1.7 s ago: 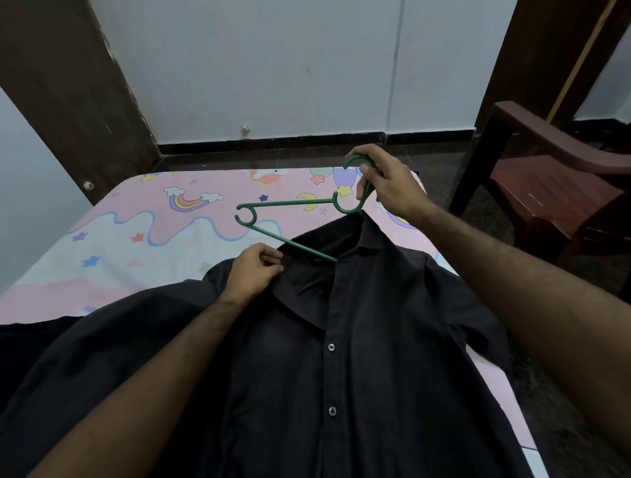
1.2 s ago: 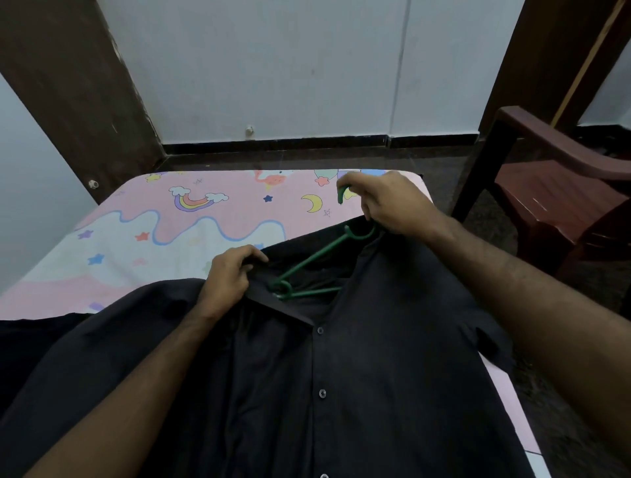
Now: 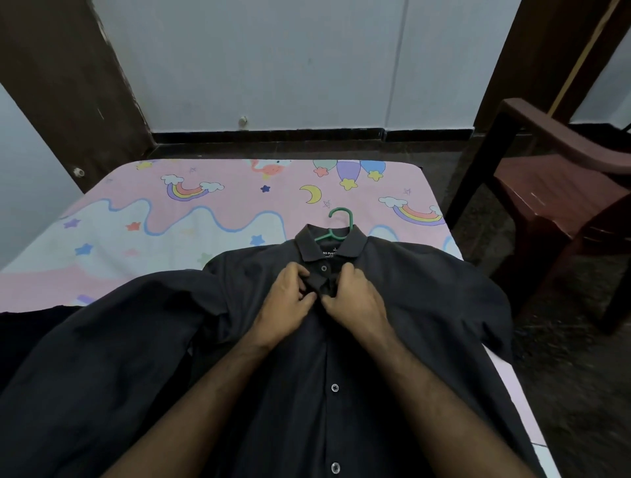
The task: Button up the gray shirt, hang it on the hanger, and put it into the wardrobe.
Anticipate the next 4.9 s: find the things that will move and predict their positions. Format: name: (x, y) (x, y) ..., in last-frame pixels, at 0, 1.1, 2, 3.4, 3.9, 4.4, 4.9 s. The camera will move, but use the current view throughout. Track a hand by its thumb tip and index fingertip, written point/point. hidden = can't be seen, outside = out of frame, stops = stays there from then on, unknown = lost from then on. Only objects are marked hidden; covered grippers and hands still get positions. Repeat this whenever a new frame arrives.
left hand: (312, 297)/(308, 280) (327, 295)/(324, 295) (324, 300)/(323, 299) (325, 302)/(325, 306) (318, 276)/(322, 276) (320, 280)/(316, 286) (324, 291)/(323, 285)
right hand: (324, 294)/(343, 282) (358, 294)/(363, 303) (336, 303)/(335, 302) (326, 275)/(344, 275) (329, 285)/(339, 276) (352, 282)/(351, 274) (357, 285)/(360, 273)

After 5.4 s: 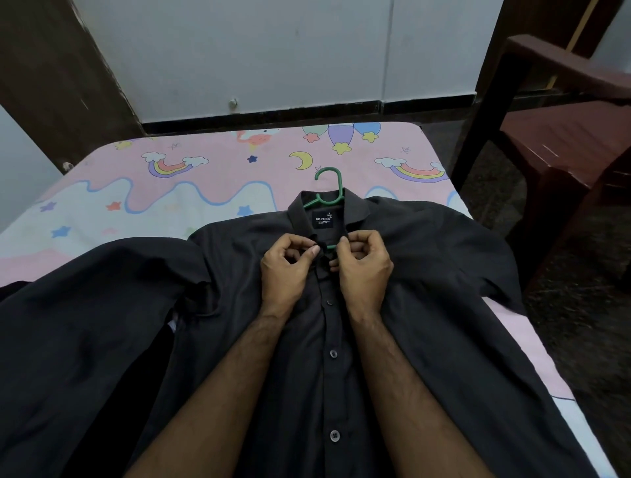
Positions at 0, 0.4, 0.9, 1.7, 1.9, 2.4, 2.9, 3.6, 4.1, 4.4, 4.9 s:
green plastic hanger: (320, 201) (320, 201) (320, 201) (320, 201) (320, 201) (320, 201) (320, 201) outside hidden hidden hidden
dark gray button-up shirt: (332, 353) (334, 353) (332, 353) (333, 354) (333, 354) (333, 353) (335, 348) (326, 302) hidden hidden hidden
left hand: (315, 249)/(311, 248) (313, 235)/(308, 237) (324, 244)/(323, 245) (318, 242)/(317, 248) (320, 238)/(319, 249) (317, 242)/(319, 249) (317, 250)/(309, 236) outside unknown
right hand: (348, 241)/(351, 242) (348, 243)/(351, 246) (330, 245)/(337, 249) (332, 250)/(328, 248) (329, 247)/(333, 250) (333, 249)/(332, 245) (341, 185)/(359, 179) outside unknown

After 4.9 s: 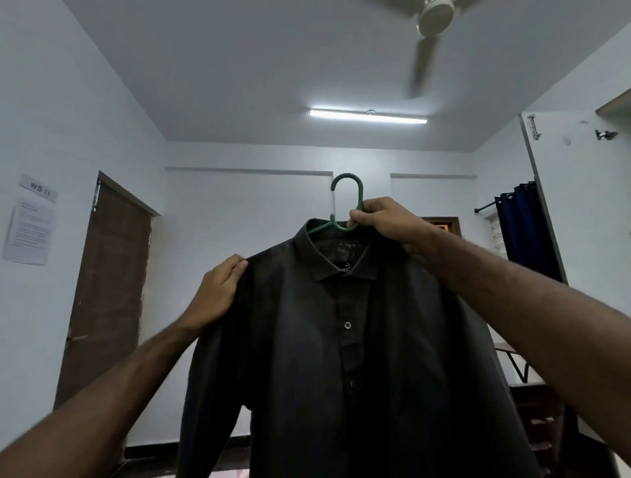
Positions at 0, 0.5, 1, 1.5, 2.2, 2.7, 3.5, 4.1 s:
green plastic hanger: (336, 226) (325, 247) (317, 238) (315, 241) (312, 240) (307, 256) (314, 255) (348, 286)
dark gray button-up shirt: (345, 370) (338, 377) (329, 372) (326, 375) (331, 375) (309, 381) (321, 387) (364, 386)
left hand: (246, 262)/(247, 279) (217, 242)/(225, 262) (258, 285)/(254, 265) (257, 281)/(244, 271) (243, 275)/(245, 273) (240, 263)/(237, 271) (254, 276)/(249, 281) (313, 303)/(312, 307)
right hand: (350, 214)/(348, 227) (338, 235)/(338, 245) (330, 226)/(329, 239) (329, 229)/(328, 243) (325, 225)/(324, 239) (320, 242)/(319, 254) (340, 236)/(342, 248) (406, 302)/(412, 310)

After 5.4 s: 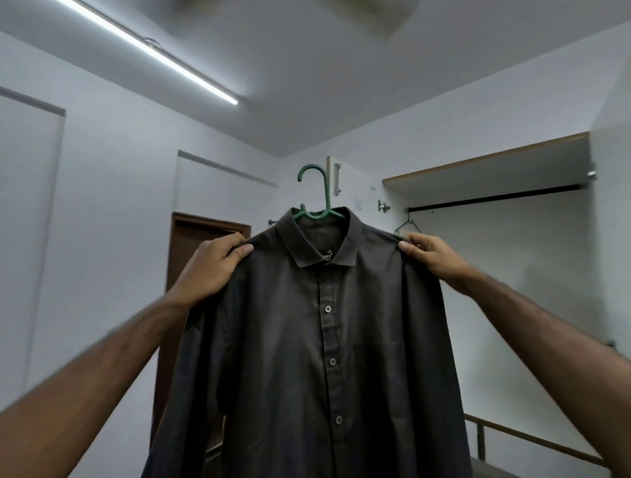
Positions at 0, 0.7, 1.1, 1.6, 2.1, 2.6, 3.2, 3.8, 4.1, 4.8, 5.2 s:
green plastic hanger: (314, 215) (397, 241) (433, 238) (434, 241) (427, 237) (422, 226) (423, 221) (418, 223) stops
dark gray button-up shirt: (330, 360) (396, 327) (437, 305) (428, 292) (416, 278) (409, 266) (410, 264) (410, 271) (416, 280) (412, 282) (417, 281)
left hand: (250, 246)/(241, 261) (353, 251)/(348, 259) (402, 246)/(398, 252) (411, 245)/(409, 248) (411, 237)/(407, 239) (411, 227)/(406, 228) (413, 223)/(409, 223) (407, 235)/(403, 228) (407, 249)/(405, 234) (407, 294)/(409, 289) (414, 292)/(415, 288)
right hand: (398, 244)/(406, 259) (435, 268)/(439, 263) (459, 266)/(460, 246) (437, 261)/(440, 241) (419, 250)/(427, 239) (413, 237)/(421, 228) (414, 230)/(420, 222) (413, 246)/(419, 234) (411, 294)/(413, 274) (430, 284)/(431, 286) (439, 282)/(441, 279)

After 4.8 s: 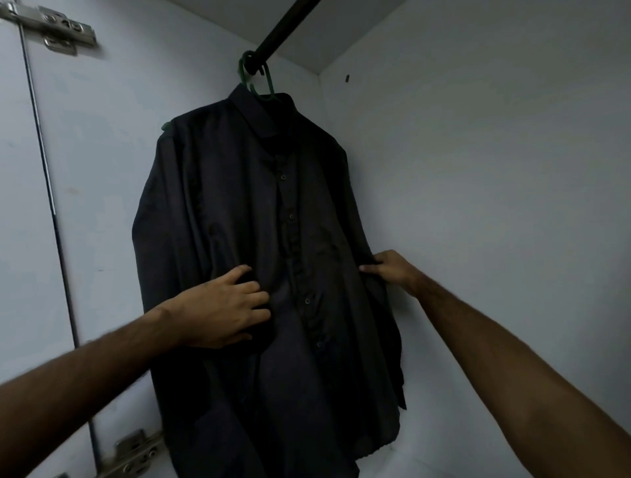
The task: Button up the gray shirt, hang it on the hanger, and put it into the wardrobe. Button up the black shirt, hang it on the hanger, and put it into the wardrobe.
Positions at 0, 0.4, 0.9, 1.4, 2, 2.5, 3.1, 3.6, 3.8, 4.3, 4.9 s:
left hand: (246, 341)/(256, 320) (265, 333)/(278, 311) (255, 375)/(269, 342) (189, 439)/(192, 376) unknown
right hand: (360, 270)/(368, 274) (374, 266)/(377, 256) (343, 345)/(341, 331) (227, 416)/(230, 346) unknown

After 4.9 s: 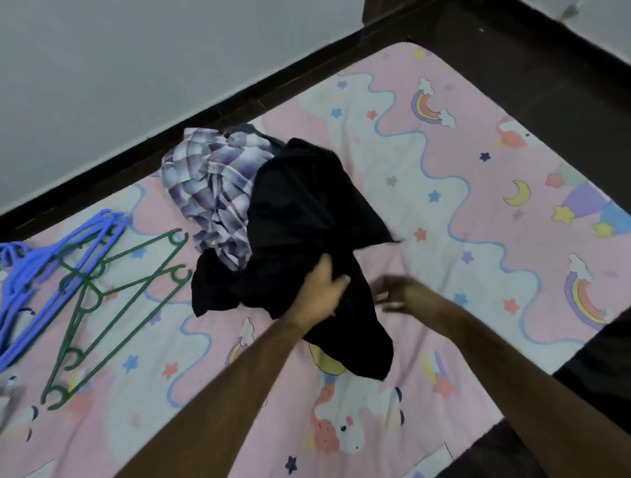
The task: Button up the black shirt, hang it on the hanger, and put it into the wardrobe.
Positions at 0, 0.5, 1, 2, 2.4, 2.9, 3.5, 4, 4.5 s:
black shirt: (308, 251) (413, 283) (414, 273) (349, 310) (259, 449) hidden outside outside outside
left hand: (346, 275)/(343, 259) (446, 177)/(460, 173) (514, 223)/(505, 206) (351, 229)/(362, 220) unknown
right hand: (382, 299)/(370, 295) (527, 228)/(512, 225) (582, 253)/(579, 251) outside unknown

